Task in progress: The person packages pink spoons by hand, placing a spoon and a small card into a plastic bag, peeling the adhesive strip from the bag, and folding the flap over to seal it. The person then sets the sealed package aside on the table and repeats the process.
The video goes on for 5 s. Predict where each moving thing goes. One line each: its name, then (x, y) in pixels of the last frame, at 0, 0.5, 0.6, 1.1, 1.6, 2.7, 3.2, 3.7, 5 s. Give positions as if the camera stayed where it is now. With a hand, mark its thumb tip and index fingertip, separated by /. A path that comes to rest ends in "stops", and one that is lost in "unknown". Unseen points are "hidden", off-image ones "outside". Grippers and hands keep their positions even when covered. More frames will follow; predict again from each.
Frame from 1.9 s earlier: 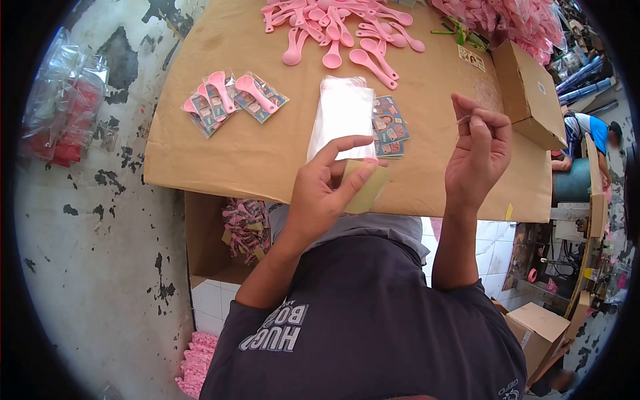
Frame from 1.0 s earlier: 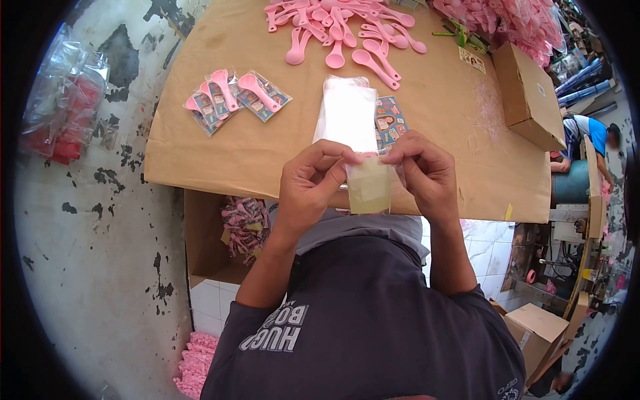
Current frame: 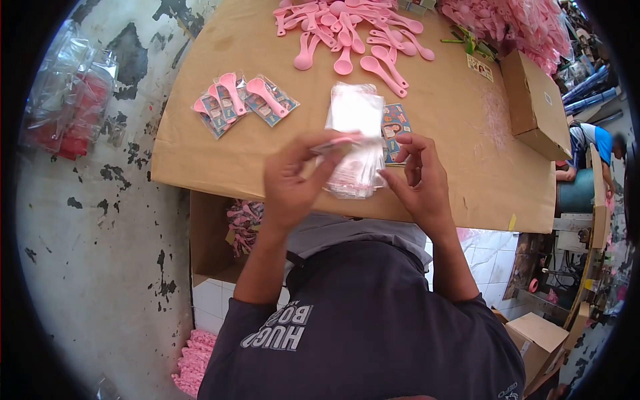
packaged pink spoon with card: (338, 146) (260, 94) stops
clear plastic bag: (355, 120) (355, 120) (355, 120) (372, 137) (379, 157) (288, 96) (334, 113) (408, 113) (294, 137)
blue illustrated card: (395, 127) (395, 127) (400, 125) (430, 121) (396, 141) (364, 132) (362, 148) (383, 133) (297, 139)
left hand: (341, 154)/(345, 130) (317, 132)/(309, 126) (335, 131)/(321, 130) (322, 115)/(321, 117) (329, 127)/(331, 126) (300, 121)/(300, 114) (334, 126)/(334, 113) (383, 139)/(378, 122) (279, 106)/(290, 98)
right hand: (384, 172)/(400, 141) (395, 140)/(417, 129) (394, 136)/(416, 126) (426, 125)/(427, 127) (399, 142)/(385, 134) (373, 139)/(369, 141) (373, 154)/(369, 154) (400, 142)/(402, 137) (409, 99)/(413, 92)

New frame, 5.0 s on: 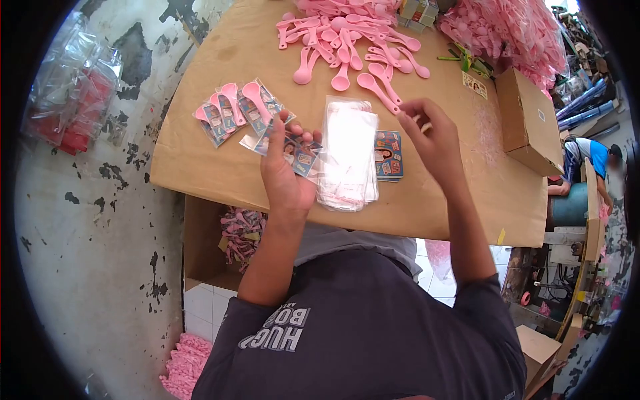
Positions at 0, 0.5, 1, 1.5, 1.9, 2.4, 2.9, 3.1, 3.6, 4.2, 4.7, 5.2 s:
clear plastic bag: (290, 155) (280, 158) (302, 154) (331, 157) (341, 165) (339, 171) (379, 166) (366, 172) (368, 193) (367, 188) (365, 190) (376, 200)
blue illustrated card: (293, 153) (278, 156) (301, 151) (327, 156) (340, 166) (335, 164) (379, 173) (366, 180) (368, 200) (367, 191) (365, 191) (376, 200)
pink plastic spoon: (377, 92) (386, 95) (342, 168) (346, 164) (339, 156) (329, 154) (383, 140) hidden hidden hidden hidden hidden
left hand: (277, 121)/(289, 112) (252, 131)/(266, 116) (279, 125)/(299, 111) (324, 125)/(343, 114) (338, 129)/(355, 124) (325, 126)/(355, 121) (354, 142)/(368, 128) (376, 160)/(375, 136) (378, 183)/(375, 139) (374, 168)/(374, 156) (359, 168)/(365, 158) (354, 174)/(359, 170)
right hand: (401, 117)/(405, 110) (391, 105)/(397, 102) (364, 192)/(359, 176) (382, 186)/(377, 173) (371, 185)/(383, 159) (386, 172)/(376, 155) (393, 160)/(397, 137) (386, 164)/(397, 137) (391, 148)/(393, 132) (468, 142)/(470, 144) (389, 168)/(383, 162) (408, 179)/(394, 179)

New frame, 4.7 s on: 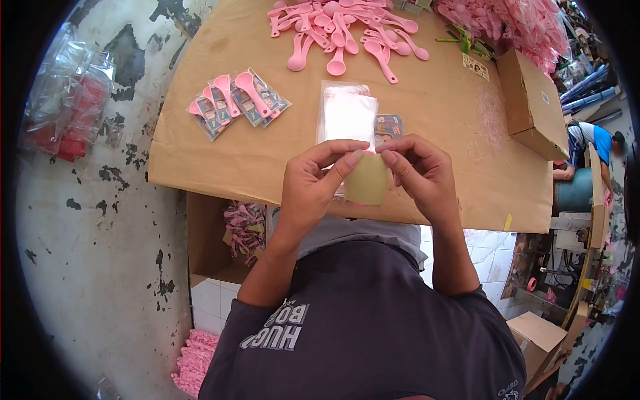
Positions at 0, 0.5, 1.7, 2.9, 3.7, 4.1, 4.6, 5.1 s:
clear plastic bag: (366, 177) (377, 186) (273, 85) stops
blue illustrated card: (366, 178) (377, 187) (274, 88) stops
clear plastic bag: (348, 118) (348, 118) (348, 118) (322, 127) (324, 124) (312, 133) (309, 133) (335, 130)
blue illustrated card: (388, 128) (388, 128) (388, 128) (363, 132) (374, 136) (360, 149) (349, 150) (369, 147)
left hand: (357, 154)/(364, 143) (352, 160)/(357, 156) (307, 133)/(298, 120) (311, 128)/(314, 129) (317, 126)/(317, 113) (317, 124)/(318, 114) (318, 125)/(319, 111) (339, 126)/(342, 112)
right hand: (389, 153)/(383, 146) (410, 164)/(395, 165) (462, 120)/(468, 105) (381, 127)/(378, 136) (379, 143)/(374, 145) (372, 154)/(369, 152) (368, 151)/(363, 151) (378, 149)/(374, 150)

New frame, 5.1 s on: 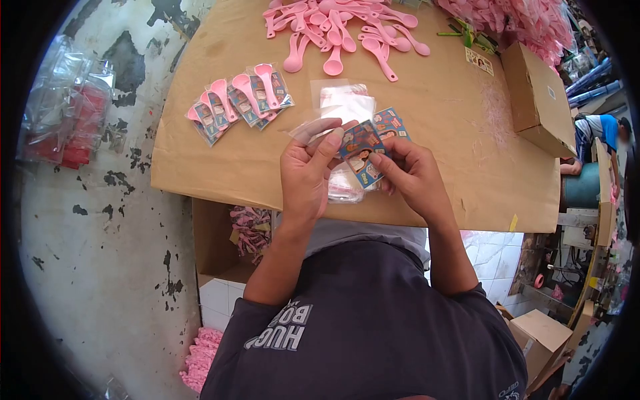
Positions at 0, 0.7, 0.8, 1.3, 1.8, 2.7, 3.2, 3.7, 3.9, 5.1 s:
clear plastic bag: (322, 140) (334, 137) (332, 129) (337, 136) (349, 166) (255, 158) (258, 158) (288, 161) (325, 177) (360, 195)
blue illustrated card: (362, 154) (348, 138) (340, 136) (340, 142) (344, 160) (256, 153) (260, 155) (291, 156) (322, 170) (357, 181)
pink plastic spoon: (379, 58) (379, 58) (379, 58) (379, 58) (379, 58) (375, 56) (389, 64) (329, 178) (329, 175) (350, 165)
left hand: (333, 131)/(337, 115) (344, 136)/(345, 119) (346, 141)/(348, 127) (348, 147)/(350, 117) (329, 131)/(320, 86) (245, 132)/(254, 114) (236, 136)/(251, 119) (275, 142)/(292, 118) (297, 148)/(320, 128) (344, 145)/(380, 136)
right hand: (375, 153)/(371, 153) (373, 149)/(373, 153) (370, 147)/(371, 152) (368, 142)/(362, 142) (359, 164)/(369, 170) (387, 82)/(395, 75) (395, 81)/(402, 78) (361, 194)/(355, 178) (369, 197)/(375, 182) (381, 190)/(363, 182)

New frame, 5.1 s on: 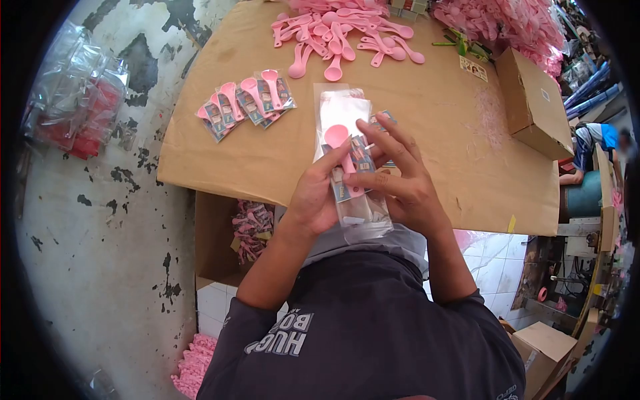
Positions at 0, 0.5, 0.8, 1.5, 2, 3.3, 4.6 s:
clear plastic bag: (352, 180) (362, 169) (359, 169) (377, 176) (358, 166) (367, 176) (361, 176)
blue illustrated card: (350, 170) (361, 175) (357, 178) (376, 183) (358, 170) (367, 176) (361, 176)
pink plastic spoon: (344, 156) (364, 149) hidden hidden hidden hidden hidden
left hand: (339, 136)/(373, 131) (361, 153)/(364, 128) (363, 153)/(361, 128) (379, 171)/(374, 131) (358, 150)/(359, 141) (362, 153)/(360, 145) (344, 165)/(336, 138)
right hand: (373, 179)/(355, 168) (370, 165)/(383, 120) (386, 141)/(394, 114) (405, 131)/(410, 119) (415, 139)/(406, 134) (386, 158)/(382, 156) (377, 166)/(388, 140)

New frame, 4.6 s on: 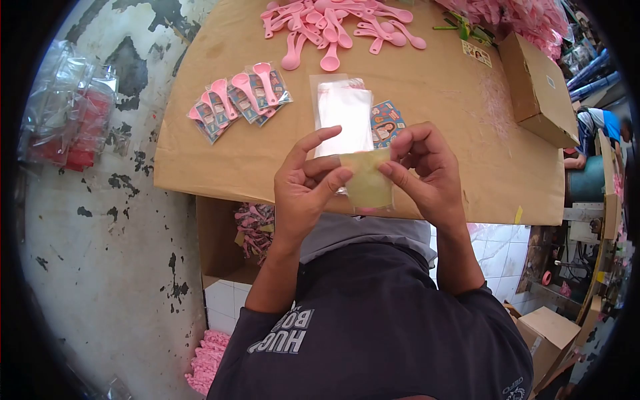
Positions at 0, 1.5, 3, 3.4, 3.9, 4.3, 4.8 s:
clear plastic bag: (367, 180) (229, 93) (230, 100) stops
blue illustrated card: (367, 180) (230, 96) (231, 104) stops
clear plastic bag: (342, 112) (342, 112) (277, 127) (304, 131) (310, 141) (325, 125) (319, 163)
blue illustrated card: (387, 123) (405, 118) (369, 124) (360, 138) (347, 142) (337, 135) (319, 158)
left hand: (347, 166)/(337, 136) (258, 112)/(253, 110) (268, 125)/(271, 118) (303, 126)/(303, 117) (319, 134)/(318, 119) (342, 142)/(340, 122) (301, 136)/(278, 92)
right hand: (383, 166)/(394, 137) (406, 126)/(417, 129) (375, 132)/(372, 128) (367, 145)/(361, 142) (369, 148)/(367, 140) (369, 144)/(374, 136) (345, 160)/(348, 160)

